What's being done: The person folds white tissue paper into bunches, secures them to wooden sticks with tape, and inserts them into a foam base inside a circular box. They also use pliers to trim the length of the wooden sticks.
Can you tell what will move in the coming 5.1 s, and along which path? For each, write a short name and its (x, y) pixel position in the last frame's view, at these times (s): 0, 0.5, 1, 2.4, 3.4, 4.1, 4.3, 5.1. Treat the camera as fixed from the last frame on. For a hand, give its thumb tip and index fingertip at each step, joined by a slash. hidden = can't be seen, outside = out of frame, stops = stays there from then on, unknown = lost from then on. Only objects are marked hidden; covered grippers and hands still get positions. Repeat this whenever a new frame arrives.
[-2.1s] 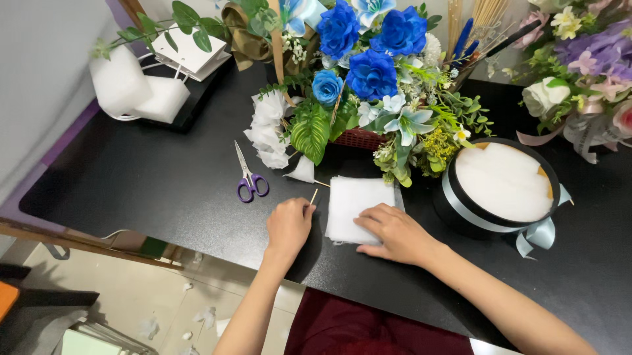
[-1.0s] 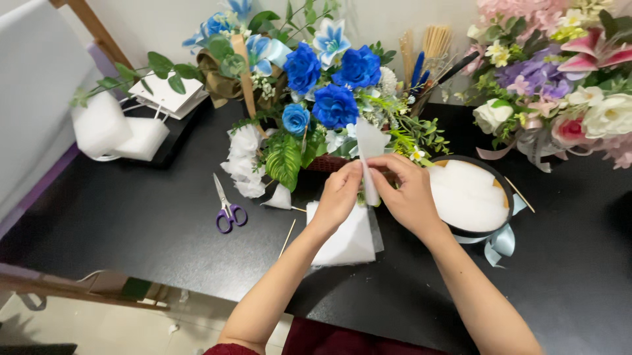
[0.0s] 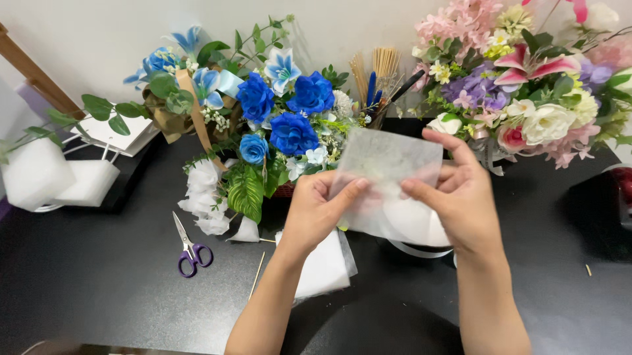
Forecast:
white tissue paper sheet: (387, 183) (379, 158) (374, 182) (375, 171) (382, 187) (373, 167) (364, 164) (369, 175)
left hand: (368, 183)/(371, 188) (370, 181)/(366, 162) (376, 184)/(378, 166) (372, 178)/(378, 167) (368, 178)/(362, 155) (355, 169)/(358, 165) (348, 171)/(357, 163) (370, 181)/(372, 170)
right hand: (401, 189)/(426, 135) (391, 173)/(396, 177) (384, 173)/(384, 171) (378, 185)/(373, 179) (374, 179)/(375, 186) (394, 187)/(390, 186) (409, 179)/(406, 175) (375, 193)/(380, 160)

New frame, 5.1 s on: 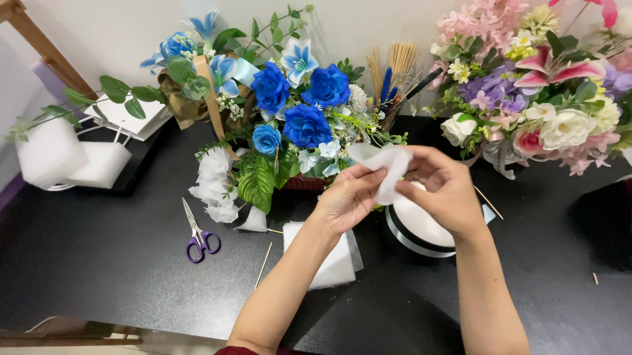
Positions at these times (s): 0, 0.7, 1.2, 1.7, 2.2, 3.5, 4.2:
white tissue paper sheet: (383, 168) (406, 179) (415, 174) (408, 173) (411, 170) (425, 168) (387, 200)
left hand: (384, 174)/(387, 162) (392, 176)/(387, 166) (399, 192)/(393, 166) (389, 176)/(385, 171) (395, 182)/(394, 175) (410, 189)/(402, 177) (376, 224)/(366, 196)
right hand: (390, 186)/(397, 152) (409, 200)/(406, 133) (409, 184)/(409, 155) (409, 194)/(409, 154) (403, 169)/(408, 168) (411, 156)/(422, 153) (371, 197)/(372, 169)

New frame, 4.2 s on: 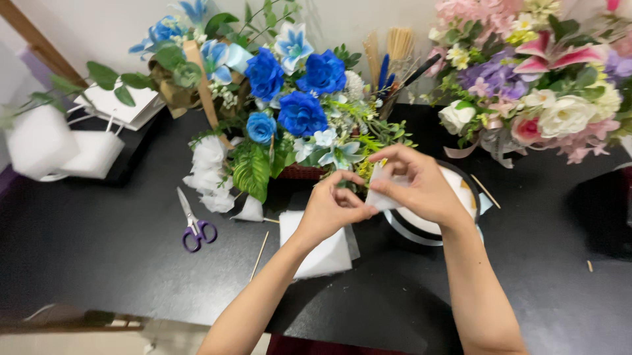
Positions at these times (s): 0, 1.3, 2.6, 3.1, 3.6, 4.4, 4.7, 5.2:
white tissue paper sheet: (385, 189) (268, 179) (342, 189) (339, 196) (322, 196) (330, 218) stops
long wooden stick: (259, 256) (289, 217) (361, 208) (354, 221) (384, 227) (397, 258) stops
left hand: (374, 213)/(363, 185) (290, 192)/(285, 196) (355, 204)/(351, 197) (351, 216)/(349, 208) (346, 212)/(343, 207) (346, 235)/(347, 232) (342, 234)/(343, 232) (343, 233)/(344, 226)
right hand: (369, 186)/(370, 157) (312, 217)/(301, 216) (365, 210)/(360, 199) (357, 223)/(348, 214) (479, 223)/(474, 209) outside outside outside

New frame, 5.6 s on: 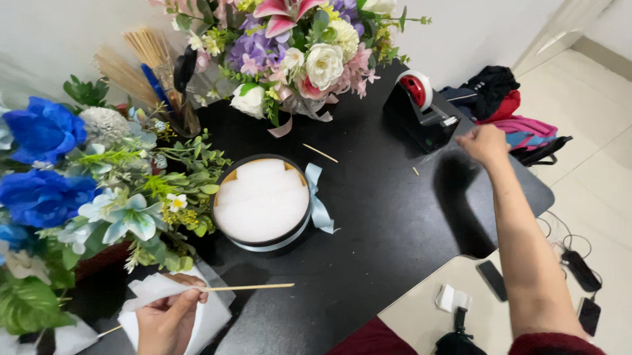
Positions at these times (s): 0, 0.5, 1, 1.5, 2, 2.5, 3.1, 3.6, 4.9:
white tissue paper sheet: (160, 289) (149, 298) (134, 311) (139, 306) (124, 309) (130, 310) outside (140, 290) (115, 342)
long wooden stick: (246, 287) (228, 252) (196, 244) (189, 236) (192, 237) (196, 242) (170, 253) (209, 259) (147, 295)
piece of clear tape: (442, 150) (353, 198) (165, 283) (160, 279) (152, 282) (146, 291) (152, 290) (166, 287) (142, 299)
left hand: (195, 293)/(193, 287) (184, 280)/(179, 280) (164, 280)/(155, 288) (167, 281)/(163, 287) (158, 282)/(150, 278) (163, 284)/(160, 281) (141, 311)/(127, 316) (174, 278)/(174, 273) (138, 305)/(133, 309)
right hand: (458, 139)/(464, 145) (358, 190)/(358, 188) (163, 287)/(163, 284) (154, 279)/(160, 282) (150, 287)/(135, 258) (147, 294)/(144, 288) (152, 294)/(152, 298) (152, 289)/(145, 292) (150, 289)/(154, 300)

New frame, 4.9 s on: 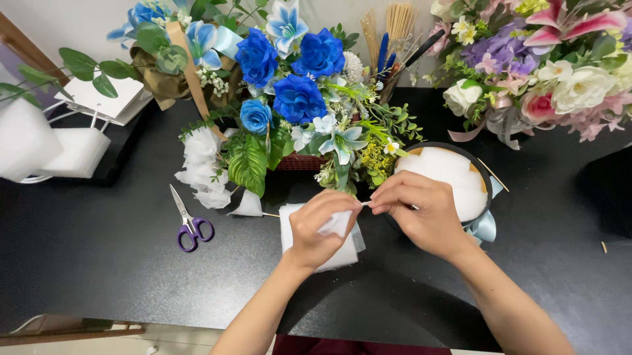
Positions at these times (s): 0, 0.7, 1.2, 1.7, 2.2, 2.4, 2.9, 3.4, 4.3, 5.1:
white tissue paper sheet: (336, 222) (311, 209) (324, 226) (345, 227) (333, 233) (331, 235) (331, 223) (315, 184) (375, 187) (364, 205)
long wooden stick: (369, 203) (388, 178) (410, 206) (421, 273) (390, 185) (376, 188) (396, 182) (373, 203) (349, 194) (310, 191)
piece of clear tape: (364, 204) (345, 194) (362, 209) (378, 248) (357, 201) (359, 201) (359, 203) (347, 198) hidden hidden
left hand: (359, 206)/(360, 207) (345, 196)/(338, 197) (358, 211)/(357, 216) (377, 246)/(374, 241) (344, 217)/(359, 210) (349, 217)/(361, 214) (357, 208)/(358, 208) (347, 199)/(336, 178) (349, 192)/(356, 193) (348, 193)/(351, 203)
right hand: (370, 201)/(370, 210) (380, 184)/(366, 196) (374, 205)/(378, 228) (379, 248)/(388, 253) (376, 208)/(371, 229) (381, 191)/(365, 209) (357, 201)/(360, 206) (363, 208)/(351, 197) (387, 189)/(385, 186) (354, 219)/(345, 194)

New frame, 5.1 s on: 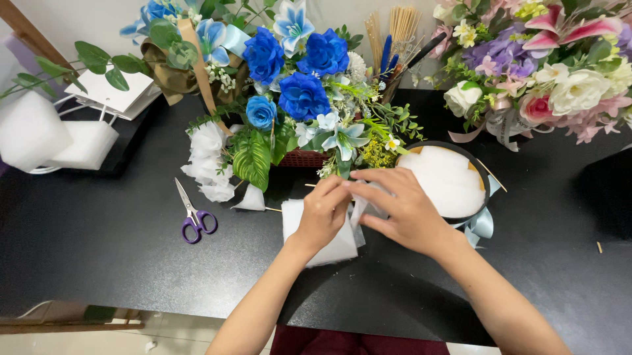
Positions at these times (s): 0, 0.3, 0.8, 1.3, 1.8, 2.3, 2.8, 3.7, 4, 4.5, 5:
white tissue paper sheet: (365, 199) (365, 187) (372, 192) (369, 173) (366, 185) (355, 192) (567, 170) (564, 206) (538, 257) (538, 250) (529, 250)
long wooden stick: (312, 185) (308, 181) (307, 182) hidden hidden hidden (475, 193) (489, 223) (473, 241) stops
round black box with white foam and blue ribbon: (440, 184) (440, 184) (440, 184) (440, 184) (440, 184) (440, 184) (440, 184) (454, 196) (446, 203) stops
left hand: (349, 188)/(353, 198) (341, 182)/(348, 188) (346, 184)/(355, 190) (352, 184)/(354, 183) (349, 188)/(349, 187) (358, 207)/(361, 195) (388, 224)/(393, 202) (422, 226)/(422, 221) (385, 228)/(406, 231) (426, 253)/(439, 235) (428, 248)/(439, 236)
right hand: (355, 212)/(347, 188) (385, 194)/(391, 181) (379, 183)/(373, 175) (374, 180)/(379, 185) (377, 189)/(385, 178) (351, 213)/(354, 217) (500, 179)/(491, 187) (508, 209)/(494, 221) (493, 244)/(481, 255) (486, 240)/(484, 249) (483, 247)/(481, 252)

